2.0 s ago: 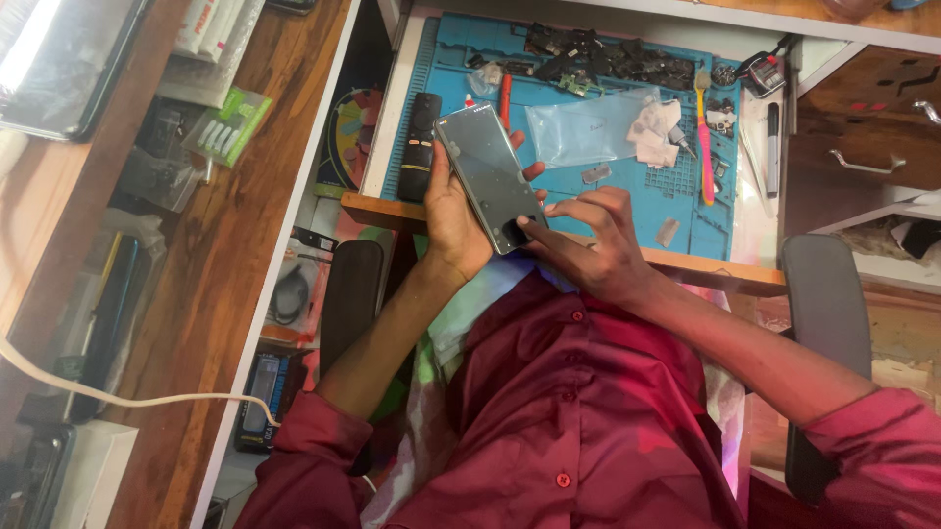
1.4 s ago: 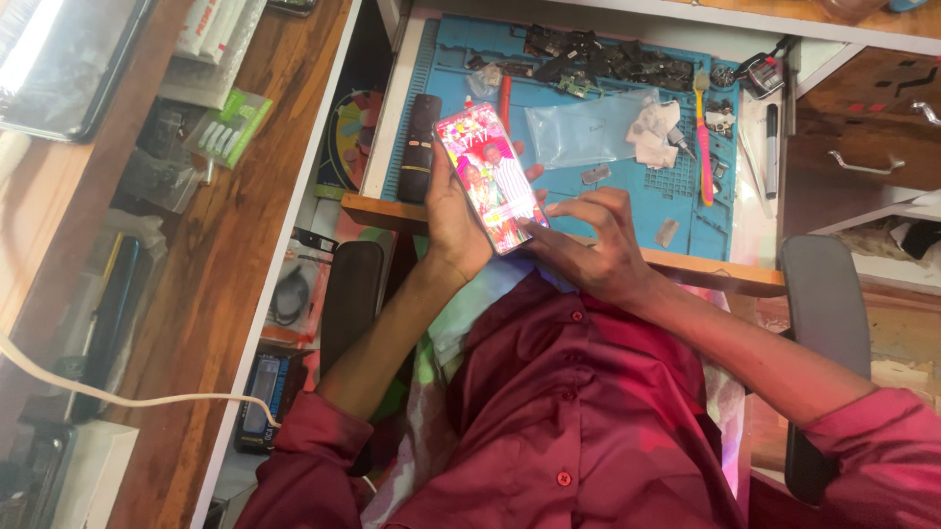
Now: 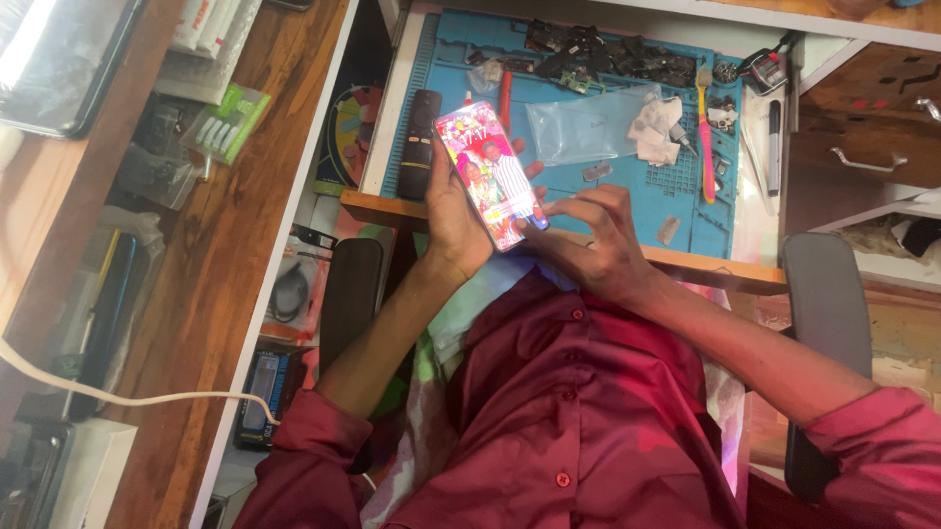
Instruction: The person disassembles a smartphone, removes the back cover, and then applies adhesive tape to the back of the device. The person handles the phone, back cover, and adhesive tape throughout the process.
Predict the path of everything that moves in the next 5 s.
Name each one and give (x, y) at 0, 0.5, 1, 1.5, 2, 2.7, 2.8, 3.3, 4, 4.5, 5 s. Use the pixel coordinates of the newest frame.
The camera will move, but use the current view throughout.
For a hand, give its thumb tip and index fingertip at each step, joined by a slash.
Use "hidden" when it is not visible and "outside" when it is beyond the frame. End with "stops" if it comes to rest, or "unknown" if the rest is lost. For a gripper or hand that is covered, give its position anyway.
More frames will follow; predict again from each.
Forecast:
smartphone body frame: (491, 176) (492, 176) (494, 178) (493, 180) (497, 178) (522, 161) (533, 155) (527, 159) (515, 191) (508, 199) (501, 186)
white phone battery: hidden hidden hidden hidden hidden (519, 176) (531, 169) (530, 172) (516, 202) (510, 208) (508, 196)
left hand: (426, 142)/(501, 124) (427, 143)/(500, 125) (432, 140)/(507, 135) (429, 143)/(504, 140) (434, 142)/(503, 114) (495, 162)/(498, 126) (510, 158)/(496, 111) (523, 160)/(509, 114) (508, 153)/(500, 143) (501, 150)/(493, 147) (428, 152)/(511, 119)
right hand: (530, 244)/(520, 229) (531, 246)/(520, 228) (533, 245)/(526, 213) (529, 247)/(531, 208) (521, 266)/(531, 196) (535, 244)/(547, 187) (553, 228)/(550, 186) (558, 215)/(547, 182) (543, 233)/(529, 205) (538, 239)/(523, 212) (551, 233)/(528, 203)

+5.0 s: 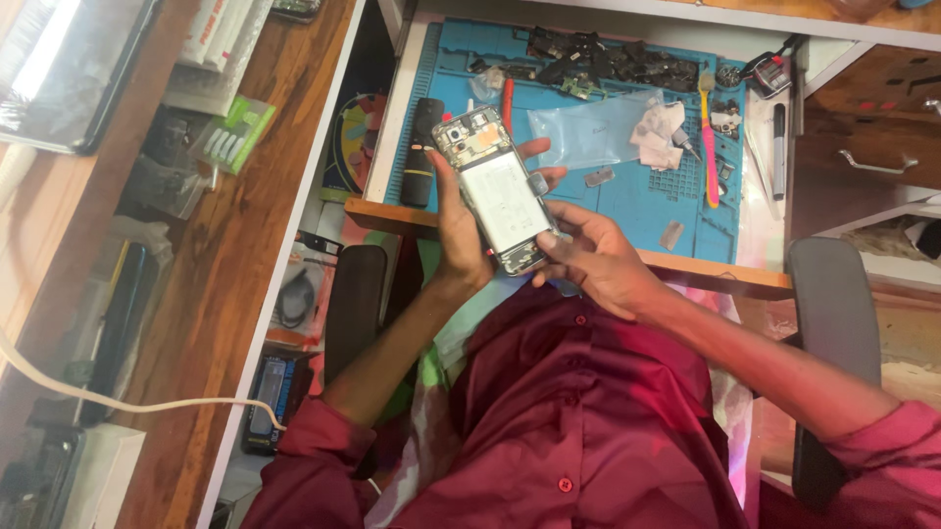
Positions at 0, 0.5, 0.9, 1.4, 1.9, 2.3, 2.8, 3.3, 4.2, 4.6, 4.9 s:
smartphone body frame: (497, 191) (513, 209) (503, 201) (531, 158) (551, 197) (560, 219) (563, 227) (560, 225) (537, 192) (548, 197) (551, 200)
white phone battery: (503, 201) (521, 222) (559, 203) (641, 187) (634, 194) (637, 193) (642, 192) stops
left hand: (423, 160)/(505, 125) (458, 170)/(528, 155) (452, 164)/(514, 132) (472, 106)/(558, 102) (509, 145)/(584, 151) (540, 167)/(599, 179) (547, 173)/(604, 192) (540, 175)/(596, 192) (492, 139)/(552, 142) (513, 147)/(577, 157) (518, 151)/(575, 153)
right hand: (547, 236)/(525, 207) (552, 213)/(555, 199) (590, 198)/(588, 186) (663, 167)/(662, 162) (622, 176)/(633, 155) (577, 199)/(577, 154) (582, 209)/(571, 151) (593, 205)/(569, 148) (582, 199)/(587, 178) (557, 208)/(560, 154) (575, 209)/(571, 195)

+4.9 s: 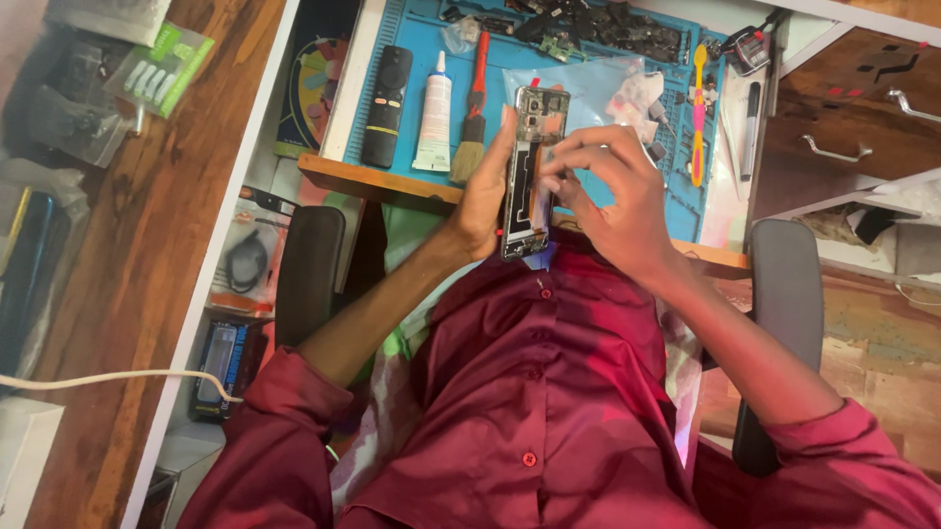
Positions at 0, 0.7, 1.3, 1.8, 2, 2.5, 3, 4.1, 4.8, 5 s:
smartphone body frame: (532, 172) (494, 136) (505, 138) (508, 139) (512, 135) (533, 108) (679, 42) (549, 100) (576, 81) (592, 86)
copper-backed display panel: hidden hidden hidden (476, 136) (480, 147) (489, 156) (504, 156) (591, 337) (466, 147) (457, 135)
clear film with red pull tab: hidden hidden hidden hidden hidden hidden (475, 213) (442, 397) (422, 207) (415, 197)
left hand: (500, 115)/(561, 123) (444, 99)/(475, 50) (468, 107)/(481, 52) (442, 110)/(477, 59) (440, 115)/(505, 80) (437, 100)/(477, 57) (449, 94)/(507, 58) (497, 194)/(644, 202) (401, 64)/(467, 24) (390, 63)/(450, 18)
right hand: (557, 184)/(555, 168) (514, 224)/(536, 176) (518, 236)/(546, 171) (518, 234)/(547, 168) (519, 230)/(553, 167) (531, 216)/(576, 149) (629, 132)/(710, 76) (592, 162)/(590, 74) (632, 89)/(612, 91) (656, 68)/(622, 84)

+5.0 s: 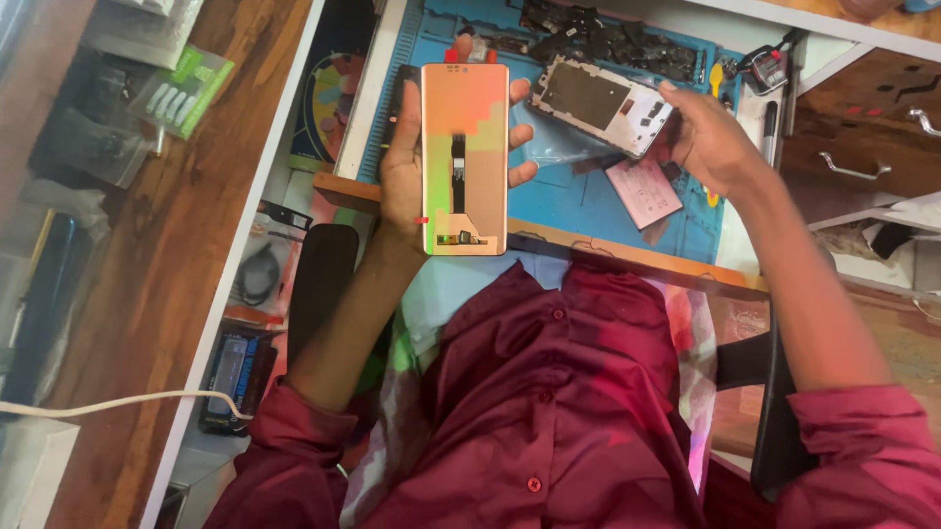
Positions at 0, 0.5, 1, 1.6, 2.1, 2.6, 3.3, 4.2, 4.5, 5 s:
smartphone body frame: (603, 107) (596, 121) (594, 129) (599, 132) (584, 129) stops
copper-backed display panel: (465, 159) (467, 158) (475, 163) (476, 167) (470, 164) (484, 169) (489, 174) (505, 186) (501, 190) (485, 172)
clear film with red pull tab: (422, 220) (427, 216) (433, 218) (437, 218) (432, 217) (448, 233) (453, 234) (458, 240) (455, 239) (442, 225)
left hand: (399, 88)/(460, 42) (406, 89)/(472, 50) (419, 94)/(489, 62) (425, 98)/(490, 67) (416, 95)/(481, 63) (426, 105)/(485, 61) (438, 104)/(518, 92) (465, 114)/(533, 94) (467, 116)/(538, 99) (439, 104)/(504, 79)
right hand: (667, 89)/(633, 103) (638, 120)/(656, 92) (560, 169)/(552, 114) (562, 151)/(556, 89) (546, 156)/(542, 134) (504, 248)/(486, 188) (516, 234)/(507, 169) (512, 252)/(489, 192) (520, 230)/(485, 214) (537, 238)/(527, 184)

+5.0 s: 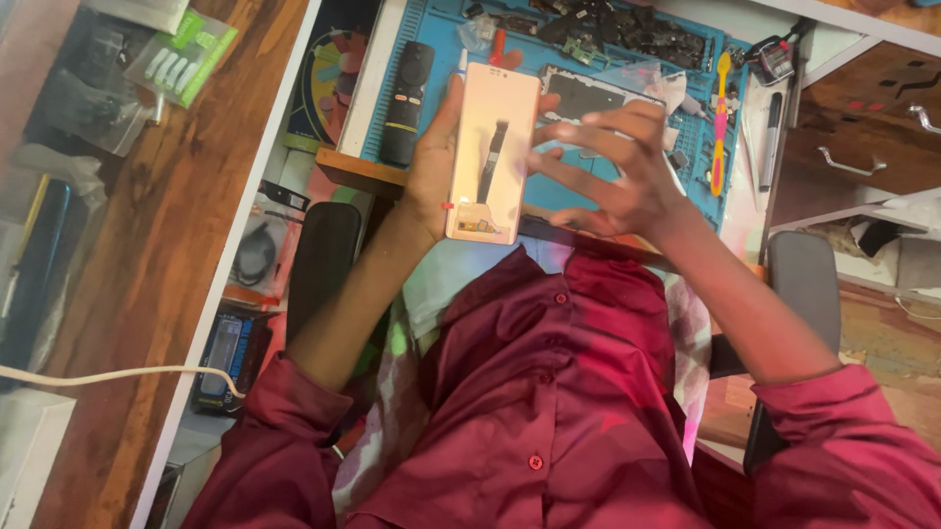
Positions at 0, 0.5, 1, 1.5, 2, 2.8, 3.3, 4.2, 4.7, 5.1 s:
copper-backed display panel: (493, 153) (484, 145) (475, 144) (476, 145) (467, 139) (463, 143) (457, 142) (455, 141) (447, 136) (443, 133)
clear film with red pull tab: (447, 206) (446, 201) (472, 216) (464, 216) (460, 212) (470, 218) (484, 220) (498, 215) (508, 211) (517, 203)
left hand: (448, 80)/(515, 57) (433, 72)/(508, 53) (410, 101)/(458, 45) (404, 91)/(464, 39) (390, 92)/(444, 40) (381, 107)/(434, 47) (384, 125)/(447, 76) (372, 113)/(466, 80) (362, 106)/(436, 57) (356, 104)/(441, 59)
right hand: (544, 221)/(536, 165) (527, 211)/(538, 200) (477, 242)/(477, 174) (520, 201)/(532, 180) (508, 245)/(507, 205) (489, 242)/(505, 209) (494, 227)/(503, 212) (508, 222)/(517, 211) (514, 220)/(524, 211) (523, 212)/(535, 205)

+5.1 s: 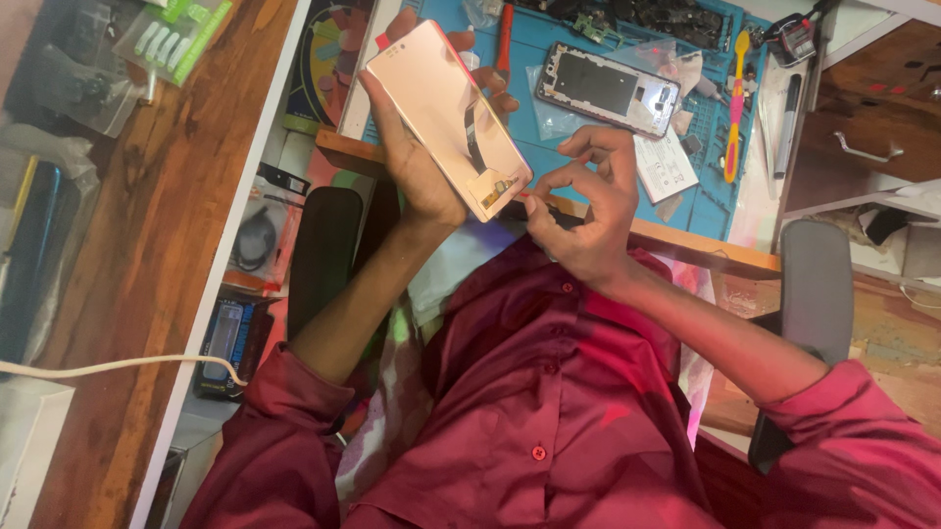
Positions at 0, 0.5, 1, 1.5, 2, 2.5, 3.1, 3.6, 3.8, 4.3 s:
copper-backed display panel: (448, 121) (451, 120) (450, 122) (451, 122) (452, 122) (461, 130) (467, 144) (476, 149) stops
clear film with red pull tab: (523, 194) (544, 185) (566, 181) (582, 168) (615, 136) (617, 120) hidden hidden hidden hidden
left hand: (358, 88)/(447, 42) (361, 78)/(432, 26) (363, 73)/(444, 32) (362, 74)/(449, 40) (364, 72)/(428, 16) (382, 68)/(446, 23) (401, 75)/(465, 49) (419, 75)/(477, 62) stops
right hand: (530, 203)/(542, 196) (557, 190)/(569, 181) (585, 184)/(592, 175) (598, 173)/(606, 164) (631, 138)/(640, 135) (634, 118)/(639, 117) (909, 53)/(899, 72) outside outside (936, 72)/(930, 73)

